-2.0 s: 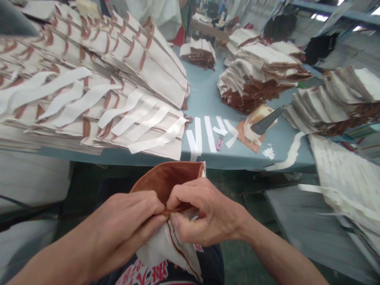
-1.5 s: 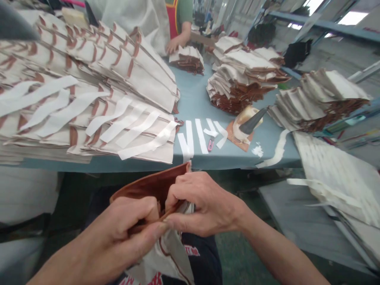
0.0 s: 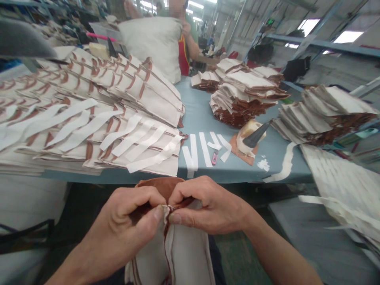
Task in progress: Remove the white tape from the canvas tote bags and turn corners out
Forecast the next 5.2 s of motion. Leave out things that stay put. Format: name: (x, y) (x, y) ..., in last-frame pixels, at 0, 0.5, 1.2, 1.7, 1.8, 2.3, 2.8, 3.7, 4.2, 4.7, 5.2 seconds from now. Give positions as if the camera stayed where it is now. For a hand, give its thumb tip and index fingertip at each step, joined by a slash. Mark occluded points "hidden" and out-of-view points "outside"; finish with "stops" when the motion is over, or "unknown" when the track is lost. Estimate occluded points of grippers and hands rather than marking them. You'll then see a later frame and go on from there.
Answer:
canvas tote bag with brown lining: (170, 241) (171, 245) (171, 241) (174, 239) (174, 241) (163, 230) (173, 223) (169, 234) (169, 237) (168, 242) (171, 246)
left hand: (160, 205)/(157, 229) (160, 216)/(165, 229) (158, 207)/(159, 224) (158, 217)/(168, 225) (160, 220)/(169, 214) (147, 234)/(131, 257) (138, 219)/(150, 209) (152, 224)/(154, 239) (155, 224)/(150, 251) (158, 229)/(147, 261) (162, 234)/(156, 254)
right hand: (166, 223)/(174, 221) (165, 220)/(184, 218) (177, 211)/(179, 216) (176, 215)/(179, 215) (177, 215)/(181, 217) (175, 227)/(182, 213) (172, 226)/(175, 228) (172, 223)/(169, 224) (153, 265)/(172, 228) (158, 275)/(173, 239) (162, 263)/(174, 237)

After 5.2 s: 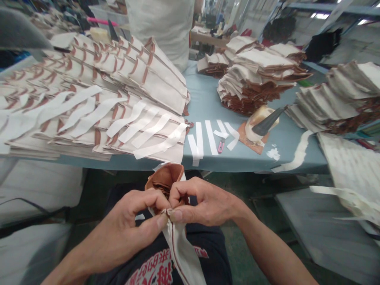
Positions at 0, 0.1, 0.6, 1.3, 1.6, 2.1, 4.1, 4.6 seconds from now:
canvas tote bag with brown lining: (175, 222) (175, 222) (177, 219) (175, 220) (173, 212) (170, 210) (181, 223) (167, 219)
long white tape strip: (140, 216) (140, 216) (140, 216) (140, 216) (140, 216) (140, 216) (140, 216) (90, 244)
left hand: (166, 212)/(161, 228) (166, 211)/(160, 229) (167, 208)/(164, 226) (168, 209)/(158, 227) (166, 205)/(158, 225) (167, 201)/(162, 229) (234, 254)/(227, 254) unknown
right hand: (166, 234)/(178, 215) (163, 229)/(178, 215) (179, 206)/(179, 208) (170, 208)/(173, 209) (164, 199)/(166, 200) (171, 204)/(169, 200) (130, 198)/(134, 205) (126, 235)/(129, 225)

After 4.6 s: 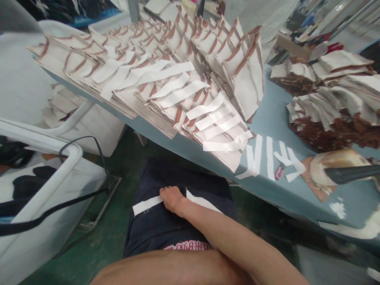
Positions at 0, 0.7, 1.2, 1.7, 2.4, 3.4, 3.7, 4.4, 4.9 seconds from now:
canvas tote bag with brown lining: (209, 215) (200, 199) (225, 203) (245, 229) (240, 239) (219, 209) (220, 208) (230, 199) (227, 208)
long white tape strip: (148, 204) (225, 171) (255, 182) (242, 207) (244, 219) (225, 205) (228, 200) (247, 209) (238, 204)
right hand: (159, 206)/(160, 197) (248, 170)/(233, 185) (265, 184)/(244, 183) (247, 193)/(243, 196) (261, 188)/(229, 203) (233, 207)/(223, 216) (237, 201)/(227, 205) (252, 206)/(247, 215) (242, 200)/(241, 210)

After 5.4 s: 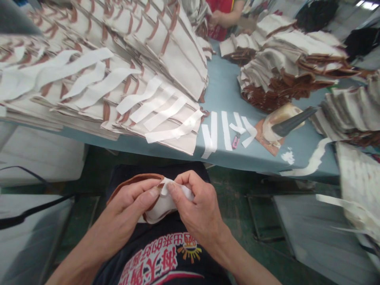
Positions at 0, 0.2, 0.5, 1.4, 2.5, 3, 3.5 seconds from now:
canvas tote bag with brown lining: (157, 200) (156, 199) (155, 190) (162, 200) (166, 213) (165, 214) (160, 222)
long white tape strip: (169, 188) (169, 187) (170, 190) (184, 215) (172, 243) (164, 241) (161, 251)
left hand: (162, 187)/(170, 188) (160, 188)/(169, 188) (166, 188)/(170, 193) (161, 195)/(166, 210) (159, 203)/(155, 220) (150, 206)/(158, 204) (151, 214)/(159, 211)
right hand: (170, 184)/(174, 192) (169, 182)/(172, 190) (166, 183)/(171, 193) (161, 192)/(174, 195) (153, 213)/(162, 198) (167, 201)/(171, 206) (162, 212)/(167, 214)

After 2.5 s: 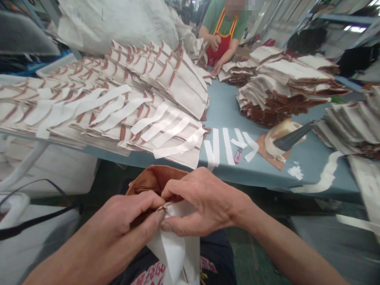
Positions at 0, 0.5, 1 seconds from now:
canvas tote bag with brown lining: (169, 222) (168, 222) (164, 231)
long white tape strip: (174, 249) (167, 247) (164, 258)
left hand: (164, 212)/(160, 228) (156, 213)/(163, 213) (157, 222)/(164, 221)
right hand: (159, 221)/(166, 208) (171, 211)/(174, 216) (166, 220)/(170, 224)

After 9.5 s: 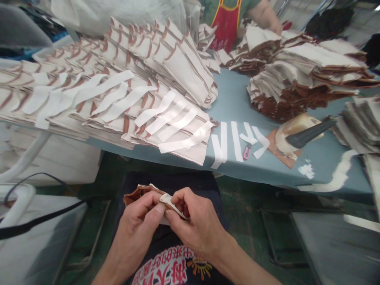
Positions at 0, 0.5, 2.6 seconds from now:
canvas tote bag with brown lining: (160, 204) (157, 216) hidden
left hand: (161, 203)/(168, 218) (154, 196)/(159, 211) unknown
right hand: (168, 210)/(173, 210) (153, 226)/(166, 224) (199, 151)/(199, 154)

